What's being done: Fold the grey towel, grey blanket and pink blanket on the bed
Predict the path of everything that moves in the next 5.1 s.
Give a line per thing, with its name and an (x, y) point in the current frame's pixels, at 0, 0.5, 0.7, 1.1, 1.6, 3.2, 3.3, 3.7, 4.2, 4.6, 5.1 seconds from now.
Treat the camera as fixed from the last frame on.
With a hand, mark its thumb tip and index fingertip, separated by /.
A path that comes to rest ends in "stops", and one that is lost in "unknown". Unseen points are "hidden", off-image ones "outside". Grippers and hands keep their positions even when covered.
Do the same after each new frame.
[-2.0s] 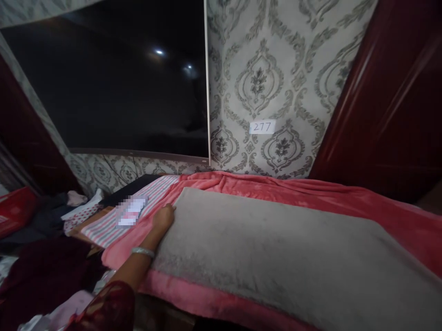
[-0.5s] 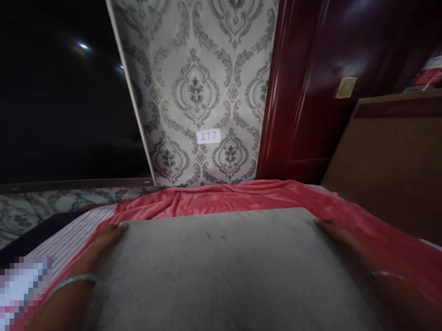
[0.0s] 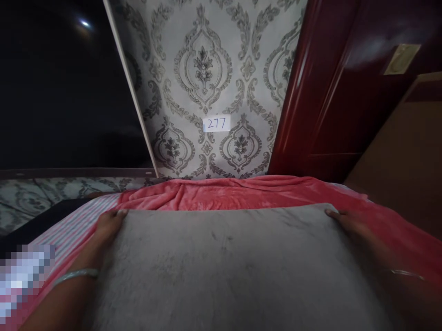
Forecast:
grey towel: (228, 268) (231, 275) (240, 288) (240, 288) (240, 288) hidden (283, 279) (287, 279) (284, 275) (281, 277) (284, 289)
left hand: (123, 208)/(121, 213) (131, 212)/(130, 216) (158, 212)/(152, 199) (178, 230)/(177, 215) (147, 241)/(146, 227) unknown
right hand: (327, 206)/(328, 217) (323, 209)/(325, 214) (301, 211)/(305, 200) (284, 231)/(282, 217) (284, 233)/(282, 218) (282, 229)/(280, 216) (281, 229)/(280, 215) (282, 229)/(281, 215) (276, 229)/(272, 221) (246, 219)/(246, 203) (247, 216)/(245, 200)

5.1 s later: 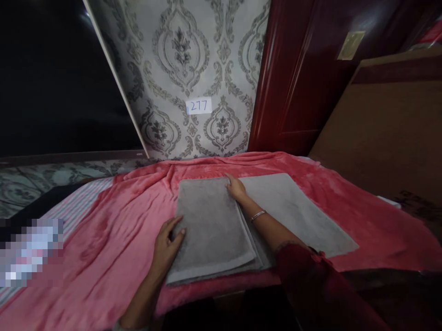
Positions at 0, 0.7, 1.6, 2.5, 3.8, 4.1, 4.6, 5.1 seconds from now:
grey towel: (249, 223) (251, 218) (251, 218) (251, 218) (247, 226) (242, 223) (239, 223) (203, 220)
left hand: (183, 229)/(182, 217) (187, 229)/(180, 212) (231, 190)/(227, 179) (231, 186)/(226, 174) (176, 236)/(175, 224) (181, 239)/(185, 231) (184, 248)/(184, 228) (131, 243)/(129, 230)
right hand: (227, 185)/(226, 174) (239, 219)/(235, 200) (222, 267)/(215, 234) (238, 274)/(228, 249) (222, 190)/(217, 177) (210, 189)/(206, 181) (212, 186)/(211, 183) (184, 178)/(182, 172)

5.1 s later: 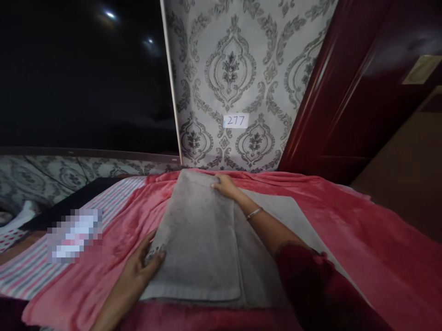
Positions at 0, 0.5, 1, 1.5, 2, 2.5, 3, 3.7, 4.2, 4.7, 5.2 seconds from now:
grey towel: (238, 239) (235, 248) (238, 246) (242, 246) stops
left hand: (166, 248)/(161, 231) (160, 248)/(156, 235) (229, 291)/(231, 278) (232, 293)/(233, 284) (231, 275)/(234, 281) (240, 300)/(238, 288) (238, 294)/(240, 285) (237, 285)/(241, 290) (239, 287)/(242, 288) (242, 301)/(243, 288) (237, 298)/(241, 294)
right hand: (214, 187)/(212, 181) (229, 198)/(227, 189) (227, 199)/(228, 200) (225, 201)/(228, 200) (225, 202)/(228, 199) (224, 198)/(226, 201) (224, 197)/(225, 199) (226, 197)/(225, 199) (231, 195)/(228, 196) (229, 194)/(223, 190) (230, 195)/(226, 193)

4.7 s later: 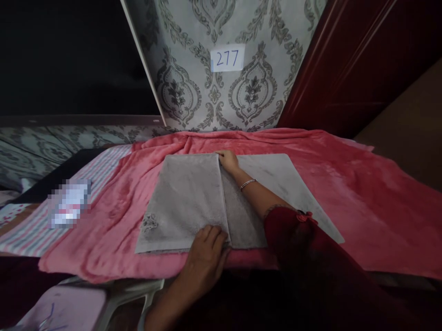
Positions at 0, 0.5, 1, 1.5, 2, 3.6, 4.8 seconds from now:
grey towel: (231, 201) (231, 202) (230, 203) (232, 205) (232, 205) (217, 199) (200, 212)
left hand: (228, 246)/(230, 236) (225, 244)/(228, 240) (221, 242)/(227, 236) (222, 245)/(228, 239) (185, 218)/(179, 197) (223, 221)/(227, 203) (177, 174)/(184, 171)
right hand: (219, 156)/(213, 152) (221, 157)/(216, 156) (219, 158)/(216, 157) (200, 173)/(207, 160) (201, 173)/(208, 161) (311, 195)/(311, 197) (188, 199)/(177, 188)

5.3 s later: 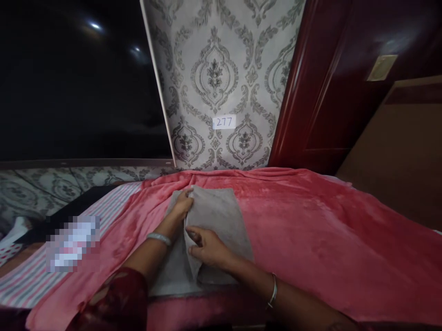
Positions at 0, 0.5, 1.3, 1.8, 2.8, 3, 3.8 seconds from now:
left hand: (196, 197)/(194, 187) (183, 204)/(182, 203) (170, 230)/(165, 234) (171, 248)/(167, 227) (157, 260)/(161, 247) (167, 235)/(171, 220) (193, 204)/(188, 195)
right hand: (188, 253)/(180, 237) (174, 269)/(171, 264) (222, 196)/(220, 189) (200, 193)/(200, 194) (192, 194)/(189, 188) (204, 198)/(203, 189) (203, 220)/(209, 204)

